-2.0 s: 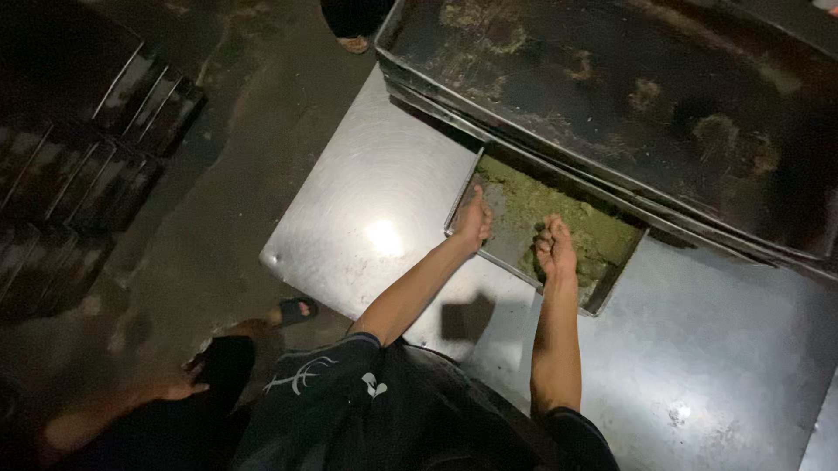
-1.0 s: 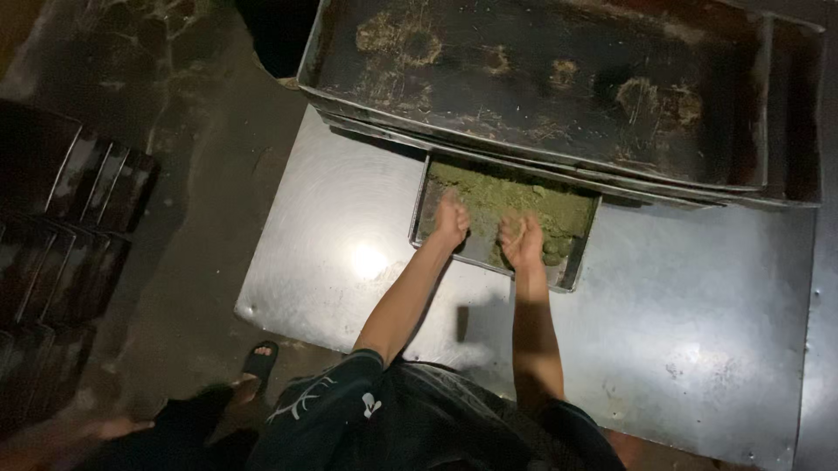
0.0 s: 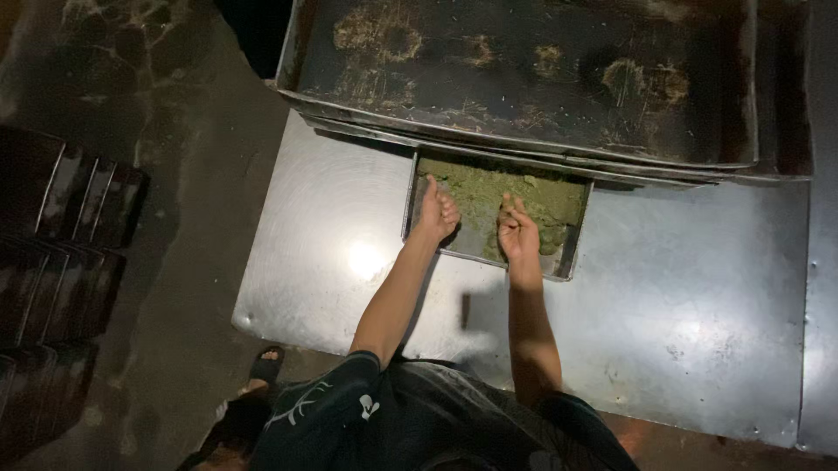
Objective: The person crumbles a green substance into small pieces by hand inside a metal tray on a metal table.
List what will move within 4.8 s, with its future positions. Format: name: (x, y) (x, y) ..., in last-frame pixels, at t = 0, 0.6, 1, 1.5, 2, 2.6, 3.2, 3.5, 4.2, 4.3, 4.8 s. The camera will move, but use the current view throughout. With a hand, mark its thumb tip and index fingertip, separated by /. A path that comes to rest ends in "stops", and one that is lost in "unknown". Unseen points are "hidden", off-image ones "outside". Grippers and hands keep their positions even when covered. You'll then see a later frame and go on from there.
small green dough ball: hidden hidden hidden (451, 204) hidden hidden hidden (463, 217) (451, 212) stops
small green dough ball: (509, 215) (509, 221) (513, 222) (517, 226) hidden hidden hidden (519, 233) (504, 223) stops
left hand: (427, 177)/(438, 201) (451, 181)/(457, 181) (422, 184)/(439, 204) (451, 180)/(462, 185) (442, 183)/(448, 186) (448, 187)/(453, 188) (440, 181)/(442, 203) (459, 202)/(466, 193) (444, 188)/(448, 206) stops
right hand: (517, 209)/(518, 195) (523, 204)/(507, 204) (533, 201)/(520, 210) (522, 207)/(517, 206) (533, 202)/(515, 213) (539, 200)/(522, 222) (541, 203)/(524, 227) (526, 211)/(519, 213) (524, 208)/(510, 210) (523, 207)/(510, 207) (540, 206)/(522, 224)

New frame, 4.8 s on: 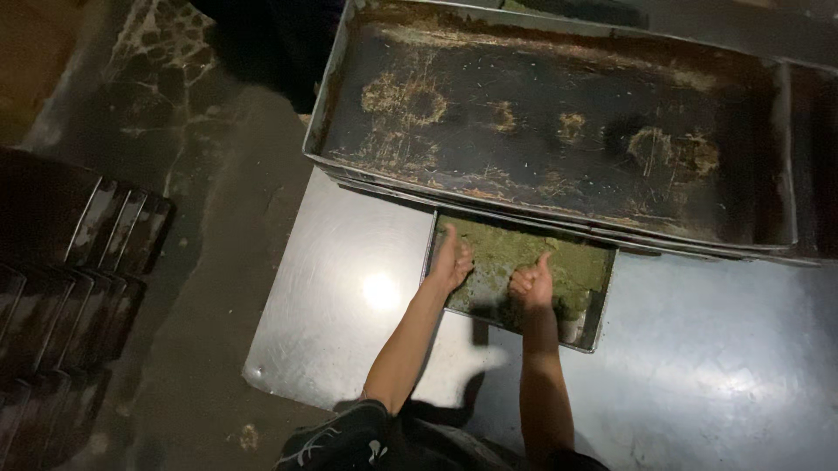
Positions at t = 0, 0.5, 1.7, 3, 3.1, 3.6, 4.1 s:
left hand: (454, 225)/(464, 241) (459, 233)/(464, 248) (455, 268)/(462, 250) (327, 363)/(309, 346) (337, 368)/(314, 350) (341, 371)/(311, 347) (330, 357)/(315, 349)
right hand: (551, 249)/(532, 266) (641, 246)/(646, 212) (566, 273)/(553, 232) (509, 238)/(508, 239) stops

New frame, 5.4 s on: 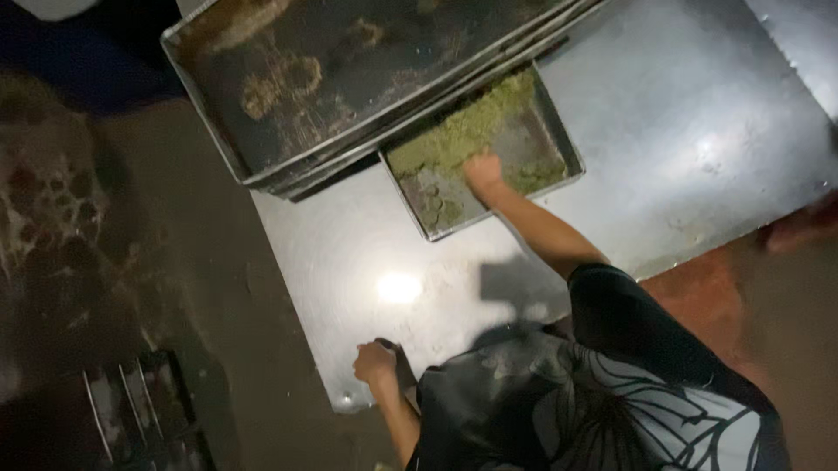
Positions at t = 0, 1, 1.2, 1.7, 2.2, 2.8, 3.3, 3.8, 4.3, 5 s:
left hand: (390, 345)/(374, 354) (386, 299)/(379, 293) (390, 295)/(383, 288) (393, 292)/(387, 285) (388, 297)/(381, 291) (388, 296)/(382, 290) (398, 261)/(394, 252) (439, 142)/(463, 146) (410, 161)/(435, 171) (417, 158)/(425, 152)
right hand: (473, 170)/(475, 171) (470, 173)/(474, 174) (460, 169)/(462, 168) (453, 172)/(457, 175) (442, 165)/(446, 139) (439, 169)/(444, 172) (448, 149)/(457, 162) (459, 172)/(464, 168) (494, 120)/(494, 146) (491, 130)/(483, 130)

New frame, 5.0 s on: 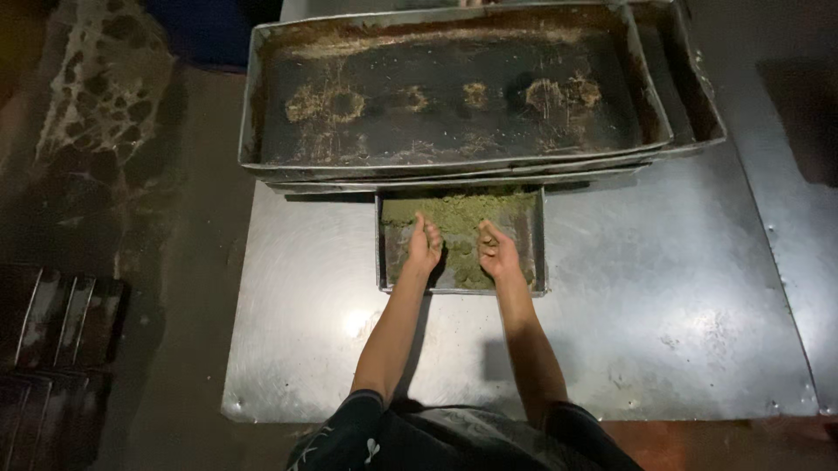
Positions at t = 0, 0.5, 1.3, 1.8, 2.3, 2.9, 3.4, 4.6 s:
small green dough ball: hidden (420, 232) (406, 236) (398, 238) (418, 240) (444, 243) (436, 243) (429, 242)
small green dough ball: (488, 239) (477, 242) hidden hidden hidden hidden hidden (460, 250)
left hand: (419, 212)/(429, 210) (410, 213)/(418, 216) (381, 223)/(395, 238) (384, 220)/(401, 215) (447, 215)/(469, 229) (422, 221)/(440, 228) (414, 221)/(435, 230) (419, 226)/(423, 230)
right hand: (493, 219)/(485, 216) (488, 230)/(480, 228) (442, 246)/(441, 246) (445, 232)/(449, 232) (462, 246)/(464, 240) (447, 246)/(453, 253) (440, 251)/(444, 240) (474, 232)/(467, 240)

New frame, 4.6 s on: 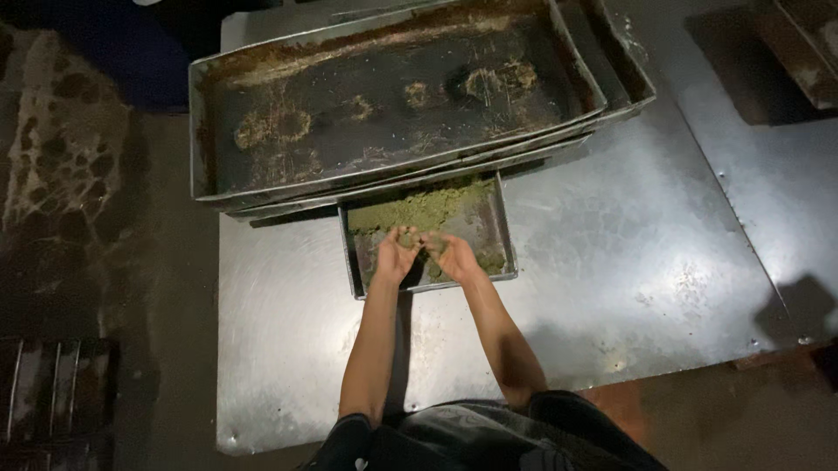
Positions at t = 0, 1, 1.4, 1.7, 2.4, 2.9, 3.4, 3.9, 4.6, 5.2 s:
small green dough ball: (405, 241) (399, 235) (384, 245) (397, 240) (403, 236) (402, 237) (402, 238) (401, 239) (398, 238) (388, 241)
small green dough ball: (436, 245) (447, 239) (450, 238) (452, 237) (453, 237) (454, 237) (456, 237) (443, 235) (451, 233) (457, 234)
left hand: (393, 226)/(398, 230) (384, 226)/(391, 221) (368, 228)/(385, 234) (369, 226)/(386, 236) (391, 229)/(396, 225) (378, 225)/(389, 238) (386, 229)/(395, 232) (389, 231)/(397, 226) (388, 235)/(394, 225) (357, 225)/(378, 240)
right hand: (447, 225)/(441, 234) (459, 226)/(446, 228) (481, 214)/(470, 231) (463, 227)/(455, 228) (465, 227)/(453, 228) (479, 218)/(464, 234) (464, 225)/(458, 226) (454, 230)/(446, 227) (461, 223)/(452, 220) (489, 211)/(475, 236)

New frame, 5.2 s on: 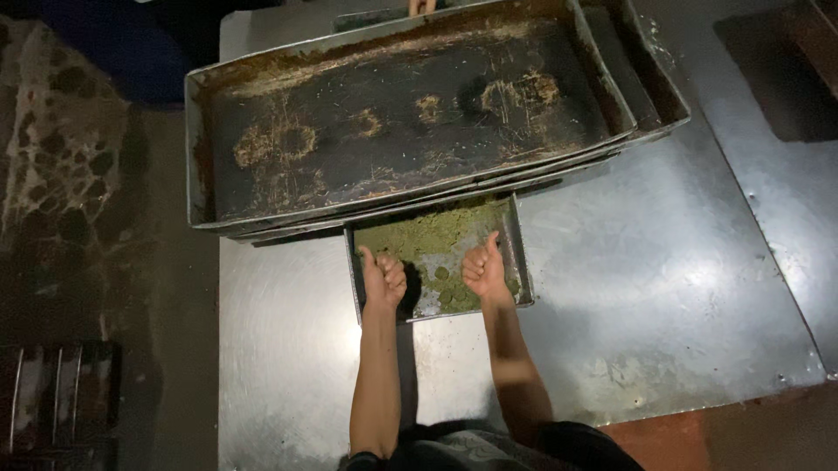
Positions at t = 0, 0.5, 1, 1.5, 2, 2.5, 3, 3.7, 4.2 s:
small green dough ball: (466, 251) (471, 251) (473, 254) (482, 256) (494, 253) (505, 250) (494, 252) hidden hidden
left hand: (361, 247)/(383, 262) (370, 247)/(383, 252) (358, 246)/(379, 259) (366, 249)/(377, 266) (363, 247)/(371, 266) (360, 246)/(375, 261) (363, 251)/(373, 258) (351, 250)/(362, 267) (343, 260)/(362, 277)
right hand: (499, 228)/(485, 255) (479, 240)/(471, 238) (488, 239)/(472, 246) (497, 239)/(487, 248) (519, 234)/(508, 254) (522, 237)/(514, 235) (514, 240)/(503, 250) (522, 232)/(514, 255) (525, 235)/(513, 256)

